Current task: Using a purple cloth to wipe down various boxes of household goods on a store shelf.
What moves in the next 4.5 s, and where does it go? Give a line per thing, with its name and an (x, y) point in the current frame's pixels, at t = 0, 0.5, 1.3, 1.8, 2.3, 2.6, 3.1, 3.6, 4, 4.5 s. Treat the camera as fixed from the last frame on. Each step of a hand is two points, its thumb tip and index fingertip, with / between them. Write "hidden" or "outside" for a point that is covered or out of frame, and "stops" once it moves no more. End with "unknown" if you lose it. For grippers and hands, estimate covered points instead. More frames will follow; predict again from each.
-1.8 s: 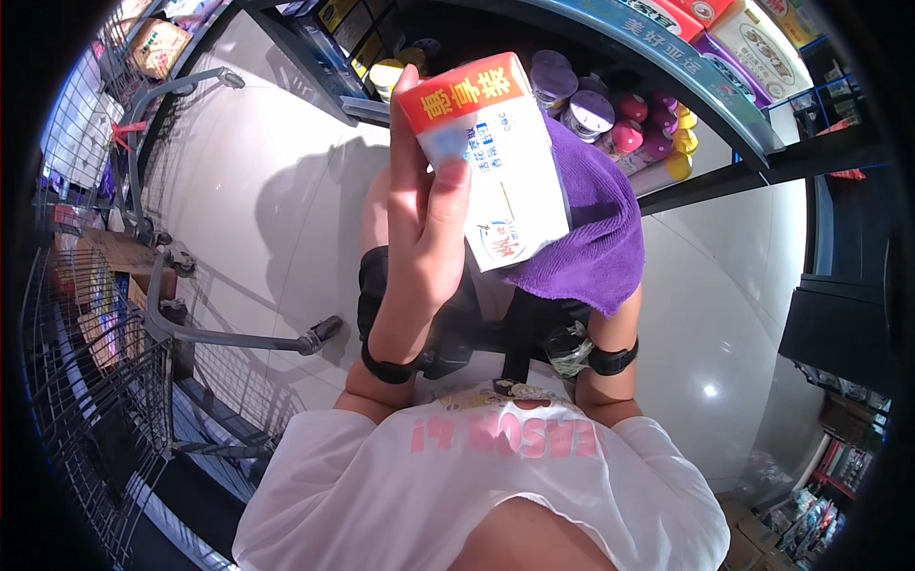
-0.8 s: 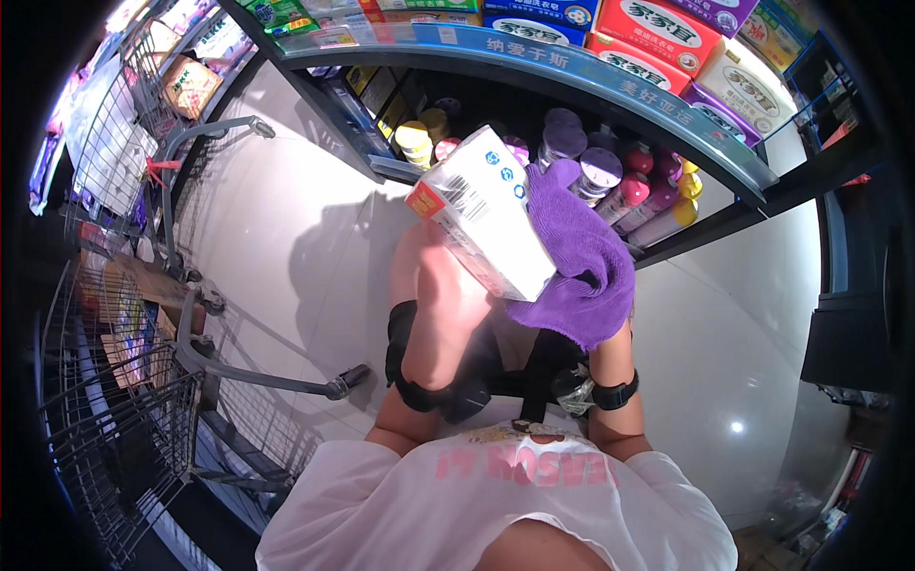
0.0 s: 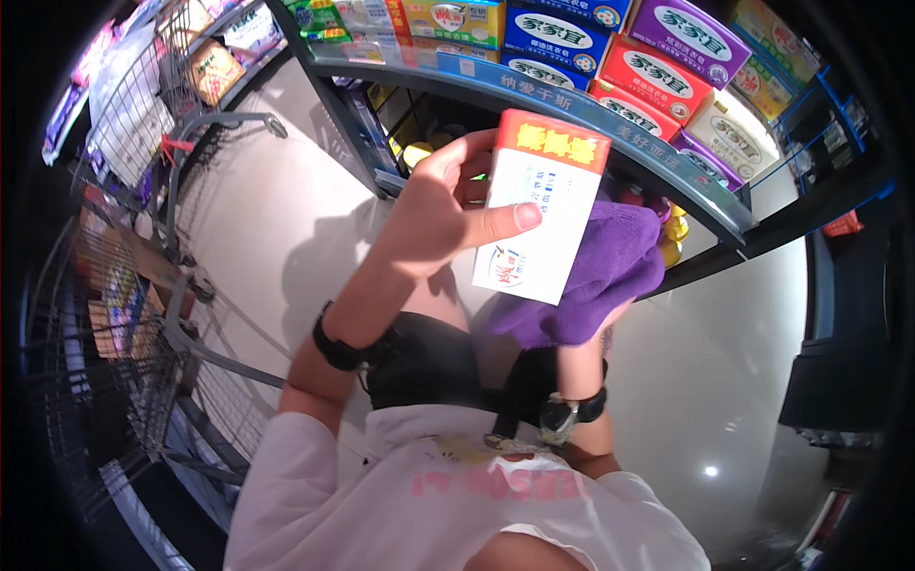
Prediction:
white soap pack with red end: (540, 208) (549, 203) (584, 225) (579, 237) (592, 241) (592, 240) (601, 240) (585, 231) (552, 227) (394, 38)
purple cloth: (598, 278) (548, 315) (594, 316) (582, 323) (581, 308) (592, 309) (612, 313) (595, 308) (586, 281) (558, 239)
left hand: (538, 213)/(516, 136) (556, 202)/(546, 132) (556, 339)/(562, 151) (560, 314)/(537, 173) (568, 305)/(551, 183) (567, 307)/(546, 179) (569, 312)/(558, 183) (558, 303)/(543, 185) (521, 262)/(518, 177) (384, 86)/(363, 15)
right hand: (630, 247)/(606, 209) (501, 277)/(519, 243) (546, 292)/(580, 249) (535, 279)/(556, 254) (590, 263)/(619, 238) (610, 262)/(639, 236) (635, 268)/(644, 240) (621, 262)/(630, 232) (593, 228)/(617, 202) (604, 215)/(595, 185)

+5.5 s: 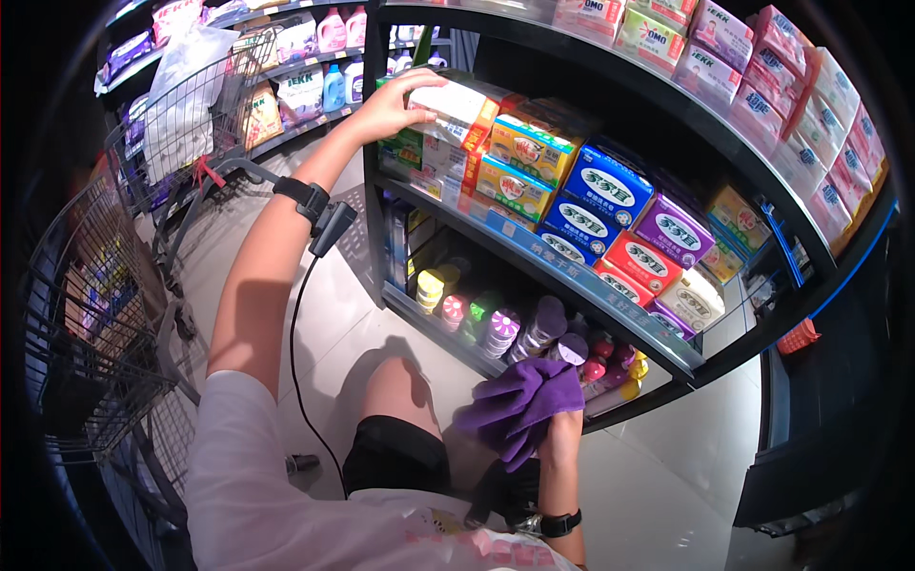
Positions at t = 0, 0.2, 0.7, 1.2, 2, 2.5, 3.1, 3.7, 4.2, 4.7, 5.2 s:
purple cloth: (523, 404) (534, 403) (535, 408) (536, 409) (536, 376) (510, 375) (754, 60) hidden hidden (874, 349) (607, 41)
left hand: (435, 112)/(450, 82) (436, 105)/(453, 78) (424, 100)/(437, 71) (444, 107)/(457, 83) (440, 116)/(423, 84) (462, 344)/(471, 351) (366, 344)/(386, 291) unknown
right hand: (555, 384)/(548, 361) (559, 382)/(554, 363) (561, 385)/(556, 368) (564, 392)/(560, 372) (545, 363)/(530, 345) (485, 413)/(477, 381) unknown

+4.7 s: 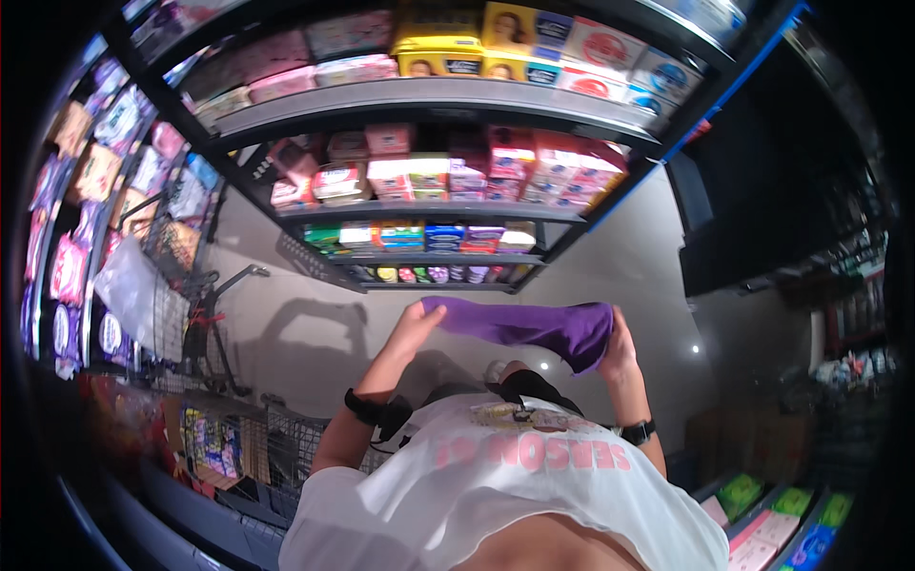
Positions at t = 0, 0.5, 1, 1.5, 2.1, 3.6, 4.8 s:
purple cloth: (526, 328) (419, 285) (298, 321) (188, 300) (194, 196) (199, 101) (244, 42)
left hand: (444, 306)/(451, 302) (354, 320)/(356, 307) (299, 386)/(305, 393) (187, 348)/(195, 350) (178, 208)/(191, 201) (188, 107)/(189, 107) (241, 28)/(242, 29)
right hand: (613, 305)/(581, 306) (474, 255)/(471, 237) (288, 261)/(286, 262) (190, 262)/(195, 266) (197, 207)/(201, 195) (208, 84)/(206, 88) (268, 44)/(256, 42)

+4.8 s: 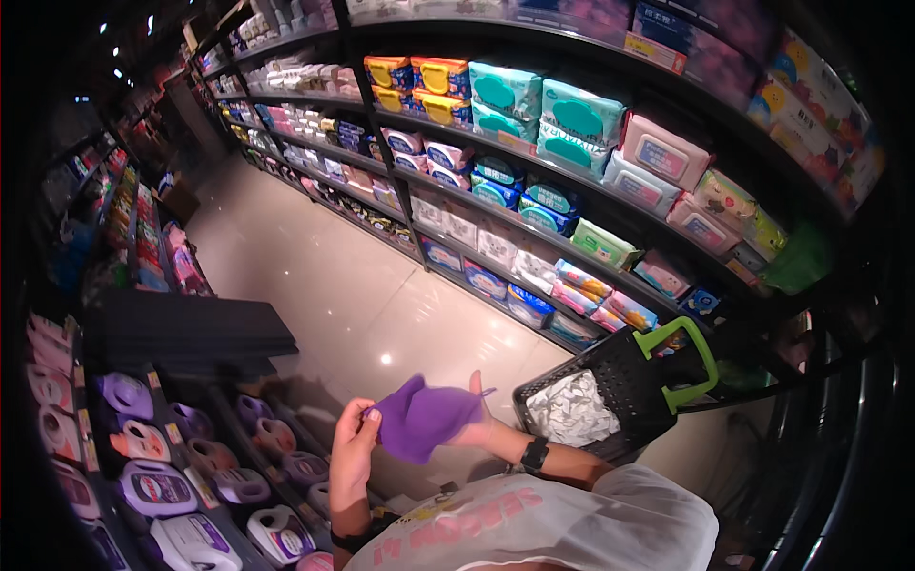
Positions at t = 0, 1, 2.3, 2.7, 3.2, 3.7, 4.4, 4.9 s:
purple cloth: (425, 417) (509, 193) (586, 95) (548, 86) (501, 77) (512, 87) (499, 82) (505, 86)
left hand: (376, 406)/(379, 405) (445, 143)/(455, 125) (485, 77)/(483, 70) (488, 77)/(487, 70) (484, 80)/(481, 71) (476, 79)/(477, 78) (478, 82)/(478, 74) (413, 63)/(409, 54)
right hand: (482, 368)/(422, 390) (527, 204)/(523, 197) (573, 94)/(592, 107) (589, 80)/(604, 91) (503, 84)/(515, 82) (474, 75)/(490, 78) (478, 88)/(487, 69) (485, 93)/(493, 71)

